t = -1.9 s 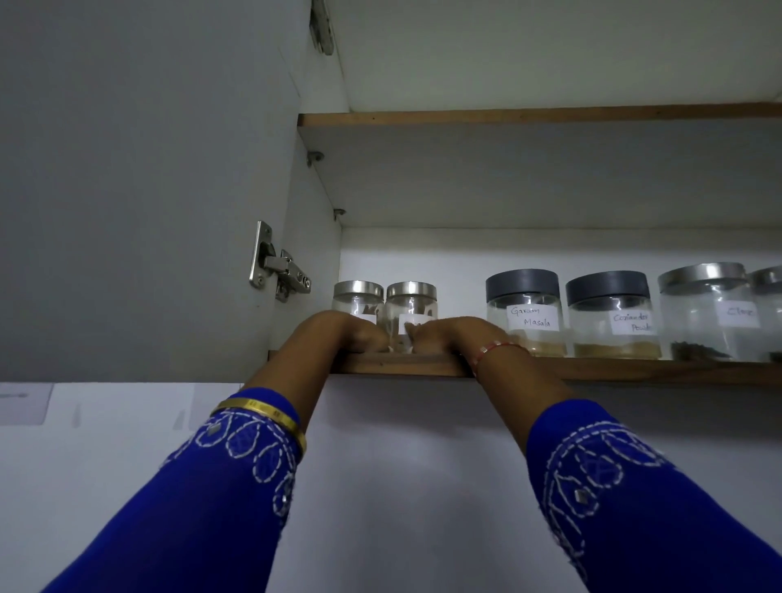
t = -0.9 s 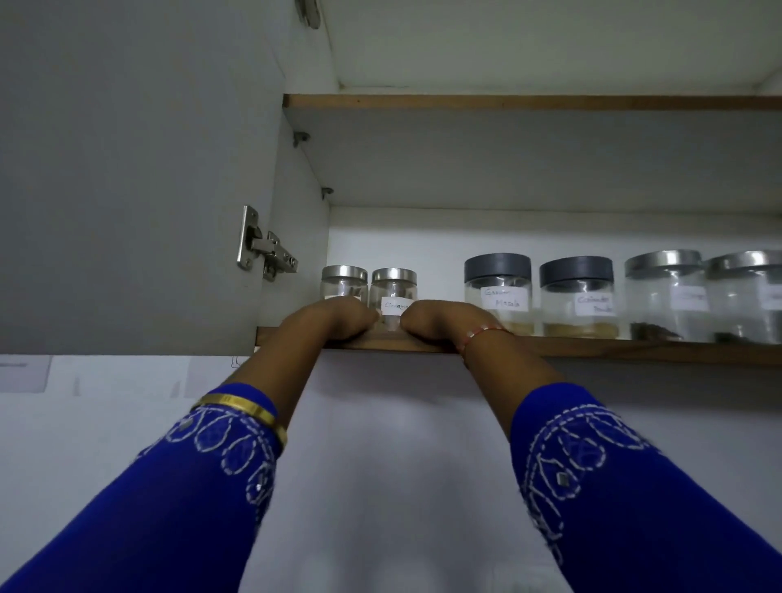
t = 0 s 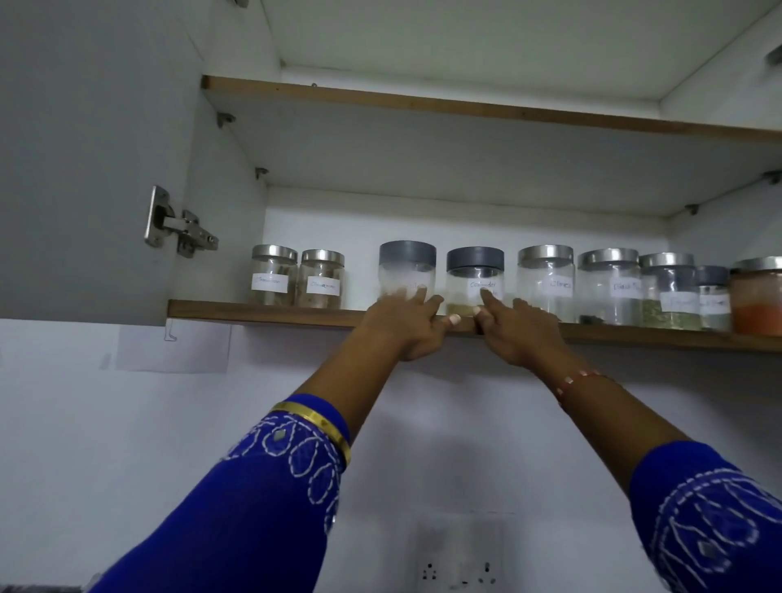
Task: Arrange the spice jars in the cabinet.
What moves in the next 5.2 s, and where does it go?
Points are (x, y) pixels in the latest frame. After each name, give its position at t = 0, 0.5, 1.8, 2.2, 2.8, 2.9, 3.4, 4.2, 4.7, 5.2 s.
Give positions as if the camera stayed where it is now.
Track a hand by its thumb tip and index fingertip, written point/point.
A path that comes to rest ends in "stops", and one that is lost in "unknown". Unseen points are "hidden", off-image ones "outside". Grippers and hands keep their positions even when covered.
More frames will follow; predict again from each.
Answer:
grey-lid garam masala jar: (407, 274) (403, 273) (379, 277) (378, 279) stops
grey-lid coriander powder jar: (474, 280) (473, 277) (430, 281) (429, 283) stops
steel-lid black pepper jar: (610, 287) (610, 287) (610, 287) (610, 287) (610, 287) (610, 287) (610, 287) (610, 287) (610, 287) (588, 286)
left hand: (452, 314)/(436, 294) (468, 294)/(425, 289) (414, 306)/(413, 312) unknown
right hand: (479, 305)/(485, 286) (467, 306)/(501, 258) (444, 311)/(436, 293) unknown

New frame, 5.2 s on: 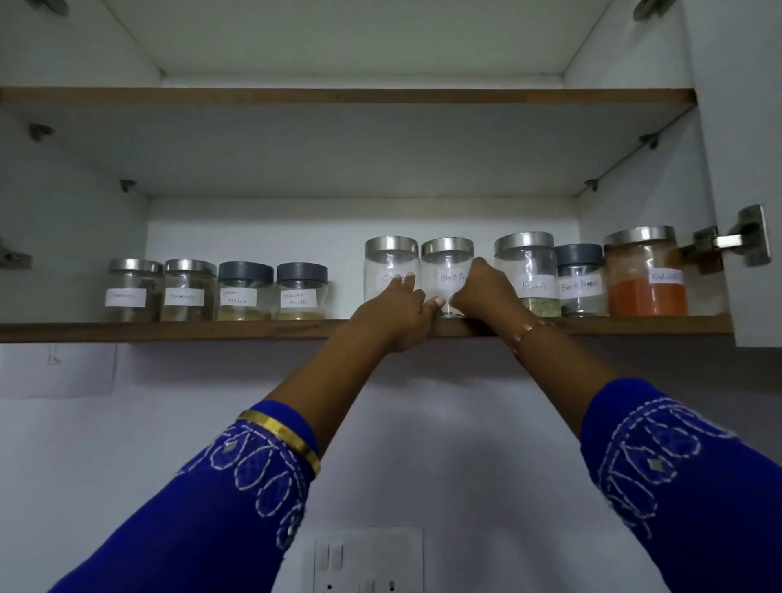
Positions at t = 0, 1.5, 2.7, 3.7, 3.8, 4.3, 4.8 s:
steel-lid cloves jar: (391, 273) (352, 283) stops
steel-lid black pepper jar: (447, 276) (396, 288) stops
steel-lid fennel jar: (527, 274) (527, 274) (529, 270) (498, 279) (496, 278) (480, 283) (477, 283)
grey-lid black pepper jar: (582, 280) (582, 280) (582, 280) (542, 283) (539, 283) (524, 284) (524, 287)
left hand: (434, 299)/(421, 303) (370, 303)/(374, 299) (574, 297)/(567, 272) (553, 306)/(533, 296) (554, 310)/(545, 314) (527, 315)/(527, 322) (517, 317)/(519, 328)
right hand: (455, 295)/(472, 270) (415, 308)/(416, 307) (611, 292)/(607, 274) (542, 303)/(548, 292) (544, 299)/(548, 290) (546, 288)/(551, 261) (537, 304)/(529, 292)

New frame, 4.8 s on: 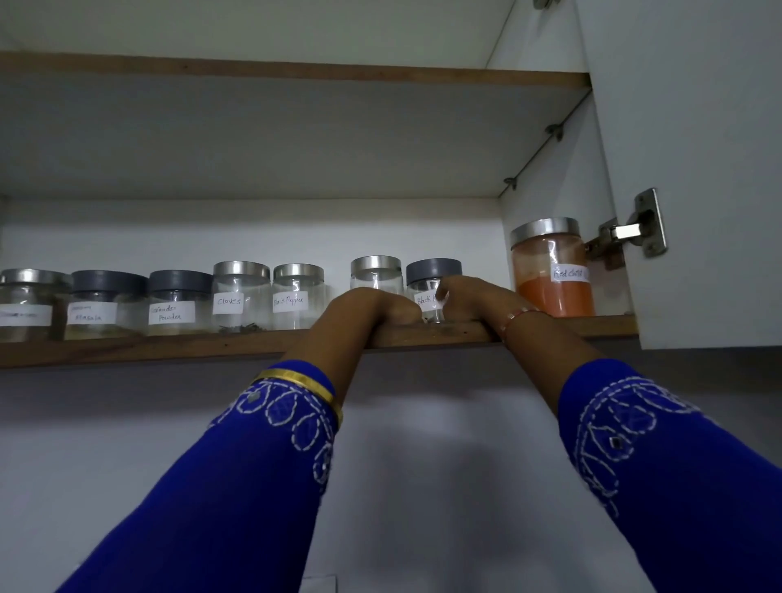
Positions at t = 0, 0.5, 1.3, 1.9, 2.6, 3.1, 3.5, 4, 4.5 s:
red chilli powder jar: (551, 269) (551, 269) (550, 270) (509, 280) (492, 286) stops
left hand: (415, 325)/(414, 338) (414, 328)/(410, 337) (503, 300)/(506, 281) (505, 315)/(501, 315) (494, 319)/(480, 314) (480, 310)/(463, 321) (407, 368)/(403, 313) outside/(14, 305) outside
right hand: (444, 310)/(440, 297) (437, 328)/(436, 319) (579, 285)/(590, 251) (513, 308)/(509, 303) (507, 310)/(510, 299) (534, 300)/(537, 315) (508, 369)/(515, 307) (198, 370)/(250, 281) outside

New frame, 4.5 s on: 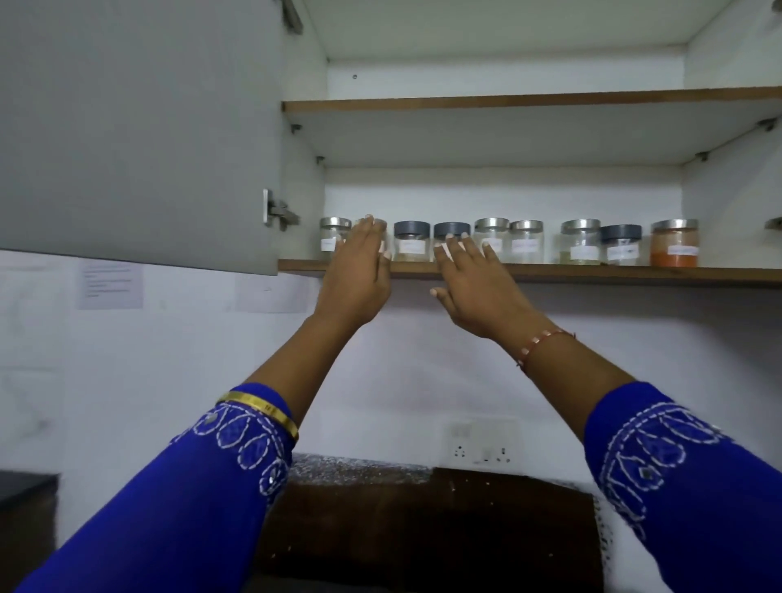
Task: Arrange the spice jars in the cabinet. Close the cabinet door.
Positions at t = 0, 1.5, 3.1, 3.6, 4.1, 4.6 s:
wooden cabinet door: (141, 132) (192, 59) (401, 109) (400, 146) (384, 176) (384, 209)
left hand: (380, 250)/(382, 218) outside (548, 218)/(501, 131) (506, 238)/(513, 190) (496, 258)/(502, 217) (490, 265)/(496, 224)
right hand: (433, 283)/(440, 237) outside/(7, 138) (475, 258)/(462, 243) (486, 275)/(517, 266) (514, 274)/(528, 268) (517, 280)/(524, 271)

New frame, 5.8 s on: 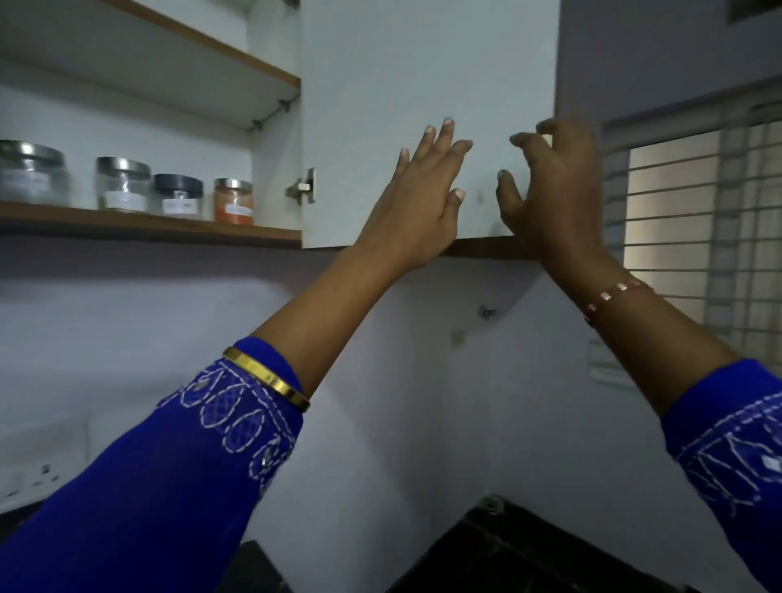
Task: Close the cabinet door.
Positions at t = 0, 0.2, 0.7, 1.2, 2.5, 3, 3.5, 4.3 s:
wooden cabinet door with white scuff: (428, 116) (430, 94) (443, 55) (435, 27) outside outside outside outside
left hand: (455, 185)/(465, 131) (507, 179)/(519, 123) (538, 150)/(538, 99) (526, 87)/outside outside outside outside outside
right hand: (504, 165)/(522, 130) (539, 169)/(562, 141) (519, 176)/(519, 172) (469, 163)/(471, 155) outside/(0, 149) (41, 258)/(6, 195) (37, 256)/(1, 195) outside

